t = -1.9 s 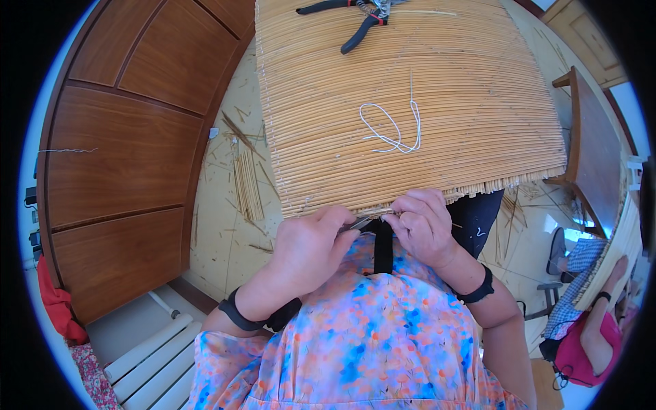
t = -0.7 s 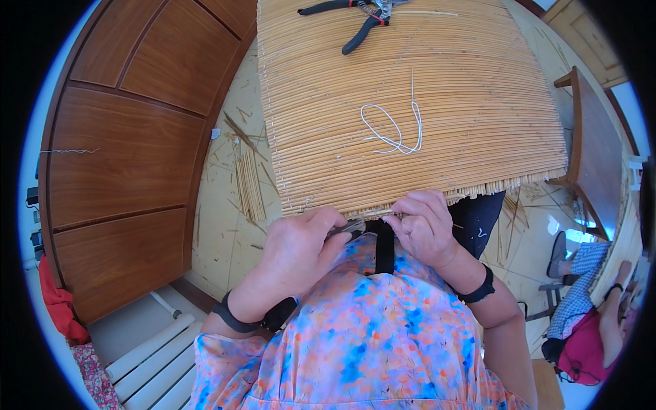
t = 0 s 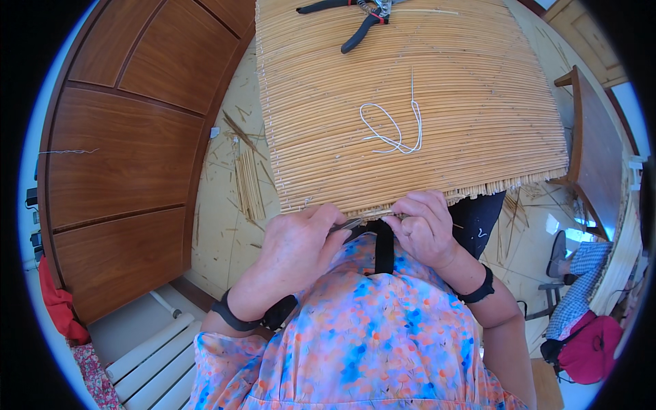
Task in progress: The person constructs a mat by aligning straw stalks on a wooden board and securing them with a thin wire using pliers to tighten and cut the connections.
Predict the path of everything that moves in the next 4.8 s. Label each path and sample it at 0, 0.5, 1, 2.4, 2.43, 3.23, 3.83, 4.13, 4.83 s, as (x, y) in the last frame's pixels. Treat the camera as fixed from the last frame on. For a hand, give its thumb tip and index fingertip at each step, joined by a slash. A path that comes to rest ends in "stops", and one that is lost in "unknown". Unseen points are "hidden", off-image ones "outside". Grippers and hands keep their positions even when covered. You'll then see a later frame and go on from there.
small metal thread snips: (344, 225) (350, 227) (351, 224) (366, 236) (366, 235) (389, 223) (403, 212) (404, 210) (409, 216)
left hand: (344, 234)/(337, 224) (344, 233)/(339, 226) (345, 234)/(341, 226) (352, 226)/(357, 219) (351, 226)/(356, 220) (382, 234)/(379, 216) (393, 223)/(392, 213) (394, 221)/(393, 210) (398, 225)/(397, 217)

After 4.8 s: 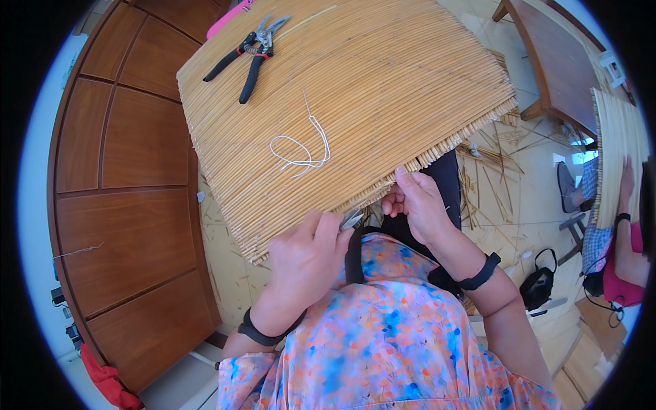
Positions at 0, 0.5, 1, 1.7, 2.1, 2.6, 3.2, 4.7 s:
small metal thread snips: (350, 220) (358, 210) (367, 216) (361, 195) (363, 196) (312, 187) (307, 192) (306, 208)
left hand: (344, 232)/(337, 225) (352, 223)/(345, 214) (357, 226)/(352, 219) (352, 207)/(343, 203) (348, 203)/(349, 197) (309, 198)/(303, 189) (306, 201)/(299, 188) (308, 215)/(299, 201)
right hand: (399, 166)/(381, 187) (398, 167)/(380, 188) (399, 166)/(379, 187) (400, 173)/(382, 194) (399, 175)/(383, 193) (388, 190)/(382, 214) (364, 193)/(365, 205) (352, 236)/(343, 220)

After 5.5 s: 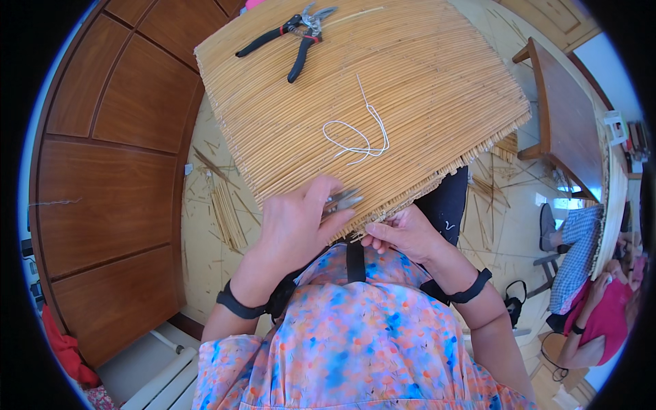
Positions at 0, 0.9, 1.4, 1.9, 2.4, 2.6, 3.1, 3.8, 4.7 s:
small metal thread snips: (341, 202) (356, 232) (355, 233) (356, 232) (350, 235) (322, 209) (347, 191) (354, 221) (343, 213)
left hand: (341, 211)/(334, 194) (350, 242)/(341, 231) (349, 243)/(340, 233) (350, 241)/(340, 234) (343, 242)/(332, 235) (339, 216)/(321, 204) (350, 199)/(337, 186) (346, 244)/(344, 216) (338, 235)/(330, 211)
right hand: (367, 225)/(361, 222) (373, 221)/(360, 232) (376, 216)/(360, 232) (377, 212)/(358, 232) (377, 212)/(358, 231) (371, 215)/(358, 228) (364, 224)/(359, 219) (367, 227)/(362, 216) (385, 237)/(386, 242)

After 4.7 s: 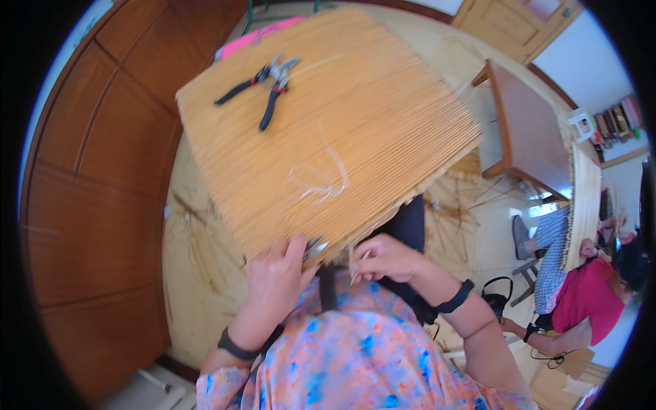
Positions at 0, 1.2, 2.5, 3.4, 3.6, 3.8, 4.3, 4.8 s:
small metal thread snips: (313, 249) (346, 273) (326, 257) (332, 249) (333, 245) (332, 247) (331, 244) (323, 244)
left hand: (310, 269)/(301, 248) (322, 277)/(330, 263) (308, 265)/(315, 247) (329, 261)/(329, 233) (329, 262)/(329, 232) (329, 260)/(329, 232) (330, 257)/(330, 231) (329, 257)/(322, 238)
right hand: (353, 268)/(355, 272) (348, 241)/(346, 254) (339, 251)/(341, 260) (355, 258)/(357, 268) (355, 261)/(357, 269) (353, 233)/(348, 246) (355, 234)/(341, 238) (378, 241)/(381, 238)

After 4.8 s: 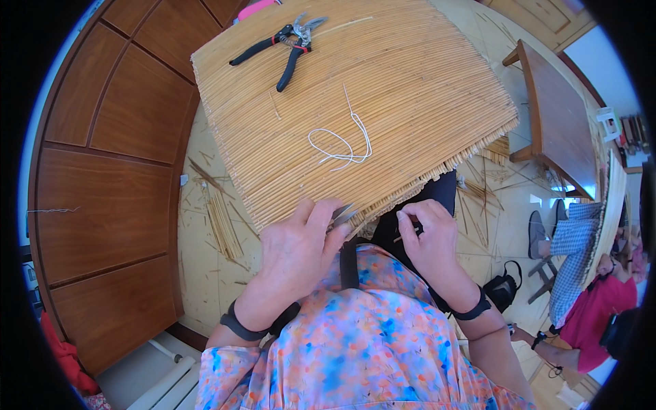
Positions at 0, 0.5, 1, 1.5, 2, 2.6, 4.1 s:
small metal thread snips: (339, 216) (364, 223) (369, 219) (367, 217) (368, 216) (371, 217) (324, 195)
left hand: (345, 231)/(338, 210) (358, 236)/(351, 224) (362, 232)/(355, 223) (361, 228)/(354, 227) (365, 226)/(352, 228) (367, 230)/(356, 223) (325, 203)/(320, 194)
right hand: (400, 218)/(404, 214) (392, 197)/(383, 203) (394, 198)/(385, 203) (395, 196)/(385, 203) (393, 198)/(384, 209) (393, 197)/(384, 207) (397, 212)/(394, 206)

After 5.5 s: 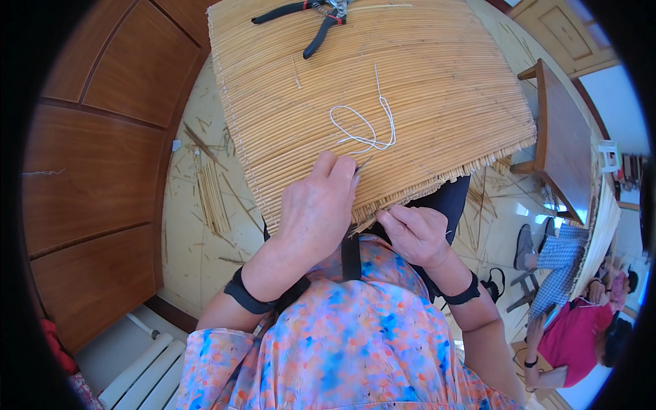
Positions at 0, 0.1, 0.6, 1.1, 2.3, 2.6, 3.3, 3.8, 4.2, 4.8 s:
small metal thread snips: (360, 168) (359, 168) (386, 173) (386, 165) (352, 208) (355, 216) (340, 215) (366, 220) (338, 205) (340, 198)
short straw piece: (367, 222) (366, 223) (375, 226) (385, 229) (372, 235) (373, 237) (365, 233) (365, 231) (364, 233) (377, 234)
left hand: (352, 180)/(346, 175) (351, 181)/(346, 175) (377, 187)/(368, 174) (382, 188)/(368, 172) (341, 216)/(351, 201) (345, 218)/(353, 207) (348, 226)/(348, 218) (354, 223)/(354, 218) (338, 211)/(335, 203) (337, 203)/(333, 198)
right hand: (389, 226)/(384, 213) (390, 227)/(385, 214) (367, 217)/(366, 230) (388, 226)/(384, 239) (374, 215)/(361, 216) (376, 216)/(361, 211) (365, 211)/(355, 216) (365, 211)/(356, 214) (364, 207)/(358, 204) (371, 209)/(363, 211)

